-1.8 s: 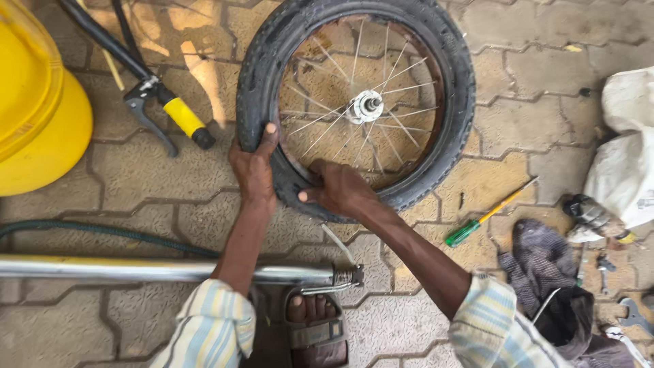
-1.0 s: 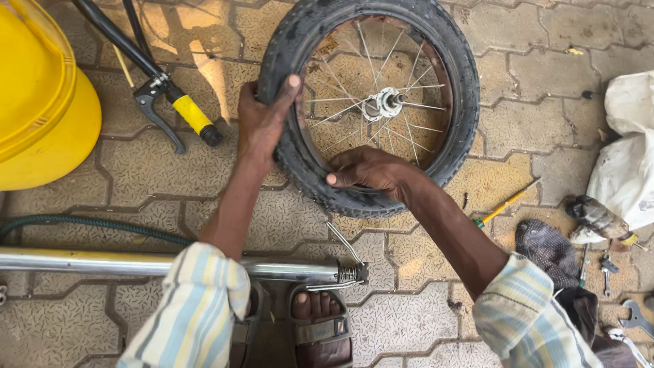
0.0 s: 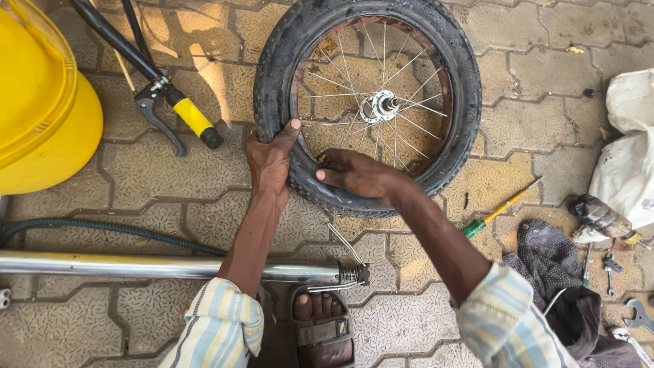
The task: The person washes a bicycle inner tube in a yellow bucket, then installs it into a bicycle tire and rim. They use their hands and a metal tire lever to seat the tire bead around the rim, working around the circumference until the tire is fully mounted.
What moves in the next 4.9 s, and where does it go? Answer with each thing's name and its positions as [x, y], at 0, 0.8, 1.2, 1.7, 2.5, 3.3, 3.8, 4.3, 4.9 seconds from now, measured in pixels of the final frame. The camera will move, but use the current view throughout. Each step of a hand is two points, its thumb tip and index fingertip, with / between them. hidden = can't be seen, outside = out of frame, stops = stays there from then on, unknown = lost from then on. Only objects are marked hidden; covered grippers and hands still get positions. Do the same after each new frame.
small spoked bicycle wheel with black tire: [369, 100] [355, 102] [362, 99] [360, 102] [359, 103] [363, 101] [370, 100] stops
chrome floor pump with green hose: [179, 267] [179, 267] [179, 267] [179, 267] [179, 267] [108, 264] [99, 251] stops
left hand: [299, 126]/[289, 121] [282, 108]/[275, 105] [304, 141]/[287, 128] [291, 129]/[264, 121] [280, 92]/[280, 88] [290, 81]/[291, 81] [296, 141]/[277, 131] [309, 82]/[287, 73] [298, 108]/[278, 99]
right hand: [318, 175]/[319, 161] [297, 166]/[296, 155] [298, 166]/[296, 156] [292, 173]/[301, 159] [309, 185]/[326, 160] [230, 292]/[218, 272] [326, 147]/[329, 136] [289, 160]/[304, 149] [310, 178]/[335, 161]

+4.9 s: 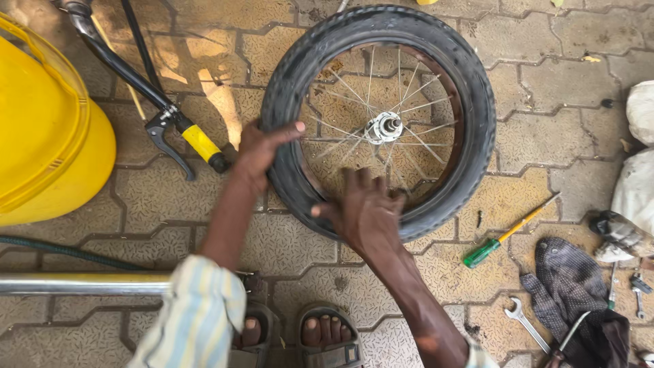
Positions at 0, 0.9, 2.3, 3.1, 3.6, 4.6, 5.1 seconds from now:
small spoked bicycle wheel with black tire: [378, 123] [377, 127] [376, 138] [375, 140] [370, 140] [380, 128] [385, 126]
left hand: [304, 131]/[285, 120] [301, 150]/[280, 140] [309, 154]/[289, 135] [309, 159]/[295, 144] [296, 168]/[288, 149] [310, 97]/[287, 102] [318, 84]/[296, 90]
right hand: [317, 200]/[342, 181] [309, 190]/[325, 183] [302, 209]/[311, 189] [299, 212]/[309, 191] [294, 213]/[307, 202] [337, 208]/[350, 190] [338, 214]/[348, 213]

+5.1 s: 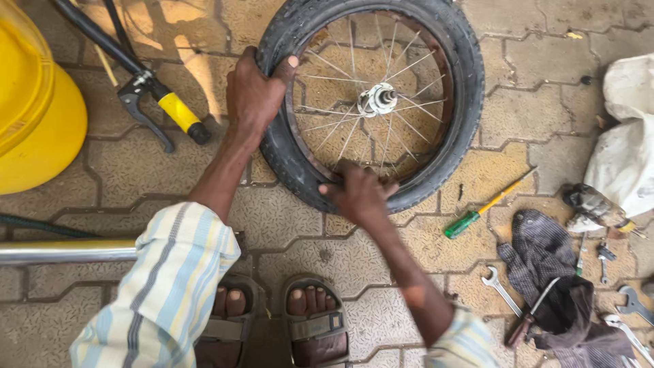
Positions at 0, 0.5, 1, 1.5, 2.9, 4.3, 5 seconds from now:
small spoked bicycle wheel with black tire: [370, 97] [368, 96] [354, 91] [358, 94] [370, 97] stops
metal tire lever with dark red handle: [532, 311] [532, 311] [532, 311] [534, 309] [374, 176] [300, 213] [358, 210]
right hand: [324, 188]/[334, 187] [298, 154]/[313, 132] [438, 219]/[441, 208] [510, 314]/[541, 315] [381, 181]/[367, 180] [289, 223]/[294, 197] [352, 225]/[351, 194]

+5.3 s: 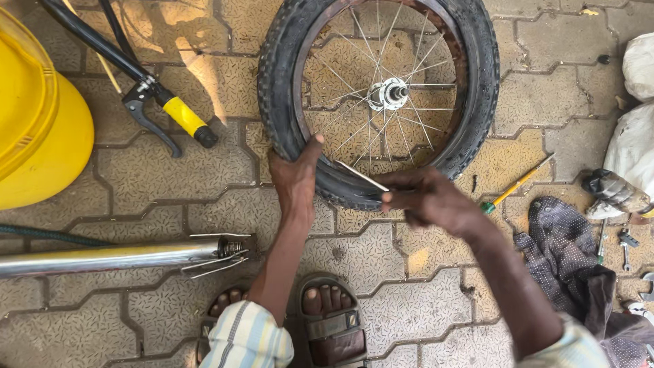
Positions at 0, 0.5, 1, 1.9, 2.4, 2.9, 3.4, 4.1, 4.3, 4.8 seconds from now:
metal tire lever with dark red handle: [386, 190] [372, 177] [333, 216] [377, 161] [362, 161] [318, 213] [374, 186] [361, 148] [342, 168] [320, 196]
left hand: [324, 140]/[283, 132] [325, 149]/[288, 132] [295, 126]/[277, 120] [318, 150]/[299, 136] [319, 148]/[280, 126] [292, 128]/[293, 126] [289, 98]/[263, 99] [315, 146]/[289, 126] [315, 145]/[286, 126] [297, 126]/[286, 116]
right hand: [388, 199]/[376, 183] [375, 191]/[362, 178] [336, 229]/[342, 200] [382, 164]/[370, 160] [361, 175]/[350, 166] [311, 219]/[323, 179] [369, 197]/[363, 173] [365, 160]/[349, 149] [338, 191]/[327, 167] [306, 212]/[305, 185]

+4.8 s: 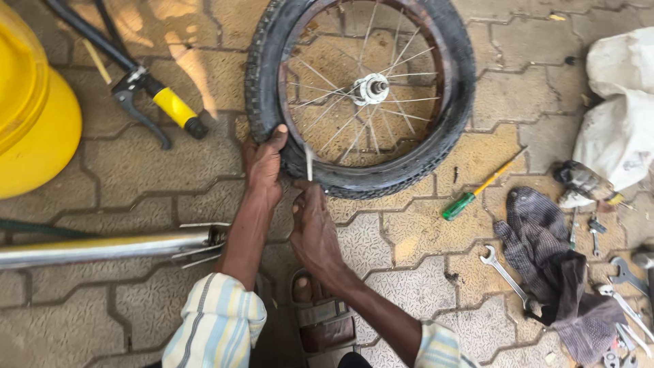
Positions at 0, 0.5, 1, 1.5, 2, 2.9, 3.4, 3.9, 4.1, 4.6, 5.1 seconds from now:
metal tire lever with dark red handle: [310, 185] [355, 167] [352, 143] [312, 168] [298, 200] [348, 154] [311, 160] [291, 193] [288, 194] [345, 188] [366, 159]
left hand: [287, 118]/[275, 109] [305, 120]/[269, 114] [303, 139]/[263, 127] [297, 135]/[273, 127] [279, 120]/[279, 112] [291, 130]/[277, 131] [290, 129]/[272, 129] [275, 116]/[277, 112] [279, 119]/[275, 113] [280, 124]/[270, 116] [280, 126]/[271, 122]
right hand: [296, 201]/[294, 175] [355, 179]/[347, 161] [354, 146]/[340, 144] [302, 194]/[302, 176] [282, 197]/[290, 175] [349, 156]/[338, 151] [310, 180]/[309, 167] [276, 193]/[284, 178] [271, 185]/[280, 168] [334, 202]/[331, 177] [368, 158]/[353, 157]

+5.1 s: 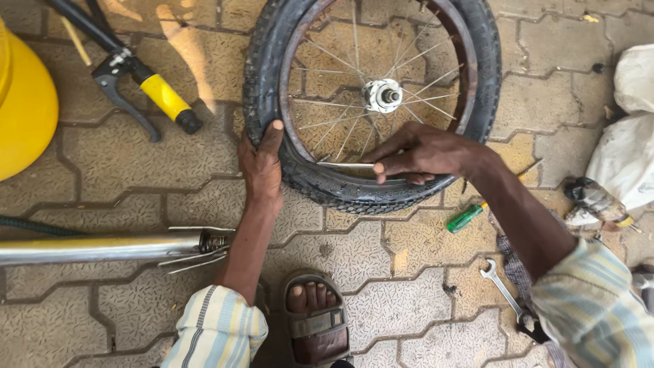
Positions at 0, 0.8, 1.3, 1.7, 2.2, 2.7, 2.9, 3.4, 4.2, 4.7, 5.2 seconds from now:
metal tire lever with dark red handle: [374, 166] [367, 165] [353, 155] [332, 166] [314, 210] [361, 185] [370, 179] [356, 156] [364, 166] [338, 155] [290, 197]
left hand: [282, 123]/[273, 116] [278, 124]/[273, 118] [278, 124]/[274, 119] [275, 121]/[273, 116] [283, 111]/[275, 105] [277, 81]/[257, 92] [273, 80]/[263, 99] [291, 105]/[279, 110] [286, 104]/[279, 112] [277, 97]/[275, 114] [283, 85]/[268, 100]
right hand: [377, 166]/[359, 161] [365, 163]/[353, 160] [353, 156]/[350, 163] [322, 183]/[321, 179] [294, 214]/[296, 187] [353, 192]/[348, 167] [375, 190]/[360, 173] [368, 160]/[354, 163] [368, 172]/[356, 177] [347, 167]/[337, 166] [270, 199]/[266, 190]

